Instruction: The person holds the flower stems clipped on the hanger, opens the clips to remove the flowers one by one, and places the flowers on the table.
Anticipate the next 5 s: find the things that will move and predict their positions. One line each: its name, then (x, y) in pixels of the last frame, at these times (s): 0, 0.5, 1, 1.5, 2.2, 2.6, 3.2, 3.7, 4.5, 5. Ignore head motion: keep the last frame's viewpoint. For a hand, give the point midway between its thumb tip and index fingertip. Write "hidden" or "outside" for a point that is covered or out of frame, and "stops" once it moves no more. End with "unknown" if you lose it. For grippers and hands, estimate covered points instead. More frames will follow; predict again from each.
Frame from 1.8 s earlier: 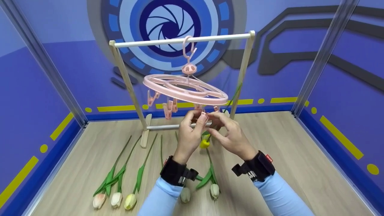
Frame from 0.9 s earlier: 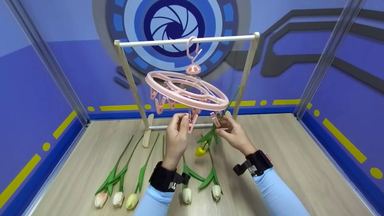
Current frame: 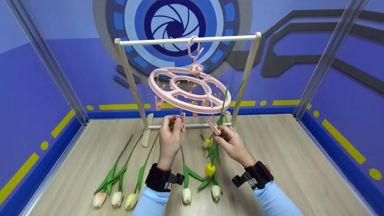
bright yellow tulip: (217, 136) (216, 141) (212, 144) (212, 146) (210, 144) (210, 144) (212, 143) stops
left hand: (183, 121) (195, 130) (202, 125) (201, 129) (198, 135) (198, 135) (199, 137) stops
right hand: (216, 137) (214, 137) (211, 140) (212, 145) (212, 151) (213, 150) (214, 150) (216, 149) stops

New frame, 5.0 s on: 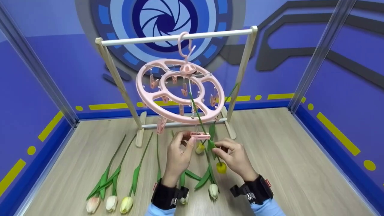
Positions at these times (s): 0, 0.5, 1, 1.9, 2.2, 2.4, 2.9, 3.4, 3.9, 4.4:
bright yellow tulip: (209, 142) (209, 142) (210, 141) (211, 141) (211, 140) (211, 140) (214, 139) (218, 138) (222, 137) (229, 136)
right hand: (215, 150) (215, 150) (215, 149) (216, 149) (217, 149) (217, 149) (220, 148) (223, 147) (226, 145) (232, 144)

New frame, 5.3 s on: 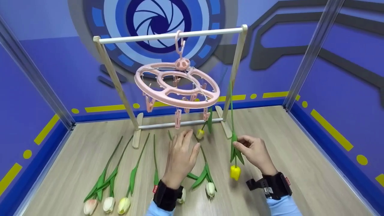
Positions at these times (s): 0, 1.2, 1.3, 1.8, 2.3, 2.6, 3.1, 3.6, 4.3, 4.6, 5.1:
bright yellow tulip: (233, 139) (229, 156) (228, 156) (225, 161) (222, 163) stops
left hand: (198, 138) (199, 142) (199, 142) (200, 145) (202, 151) (202, 153) (202, 154) (201, 155) (204, 152) (208, 150) (215, 132)
right hand: (235, 145) (231, 158) (230, 159) (226, 163) (224, 166) (223, 166) (223, 166) (225, 166) (229, 161) (231, 152) (231, 133)

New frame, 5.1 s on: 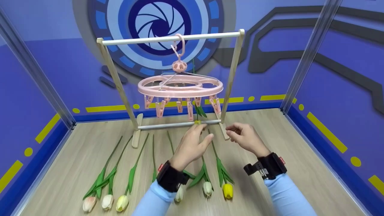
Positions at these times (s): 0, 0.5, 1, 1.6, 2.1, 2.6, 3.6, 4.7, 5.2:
pale yellow tulip: (199, 109) (199, 109) (199, 109) (199, 109) (199, 109) (203, 120) (194, 129) (200, 133) (199, 133)
left hand: (212, 132) (213, 112) (218, 104) (209, 112) (193, 119) (169, 119) (194, 128) (200, 121) (197, 122)
right hand: (228, 133) (229, 116) (224, 114) (222, 120) (223, 117) (214, 111) (209, 117) (206, 120) (205, 136)

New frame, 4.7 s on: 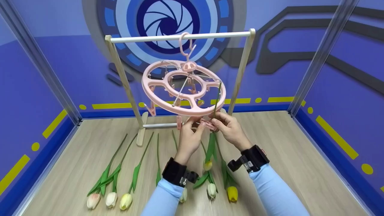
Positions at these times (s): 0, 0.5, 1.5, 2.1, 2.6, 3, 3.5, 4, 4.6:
left hand: (206, 121) (203, 122) (202, 125) (203, 125) (202, 126) stops
right hand: (213, 121) (211, 136) (210, 142) (209, 138) (210, 140) (210, 141) stops

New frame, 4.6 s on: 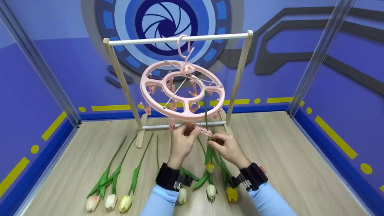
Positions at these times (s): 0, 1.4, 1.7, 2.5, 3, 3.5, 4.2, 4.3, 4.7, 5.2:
pale yellow tulip: (209, 139) (211, 139) (211, 139) (214, 141) (219, 142) (226, 142) (236, 141) (239, 141) (245, 142) (247, 146)
left hand: (201, 129) (200, 129) (200, 129) (198, 129) (196, 127) (195, 125) (195, 129) (195, 131) (198, 137) (199, 144)
right hand: (210, 144) (212, 144) (211, 144) (214, 146) (220, 148) (226, 147) (236, 145) (239, 145) (245, 145) (248, 149)

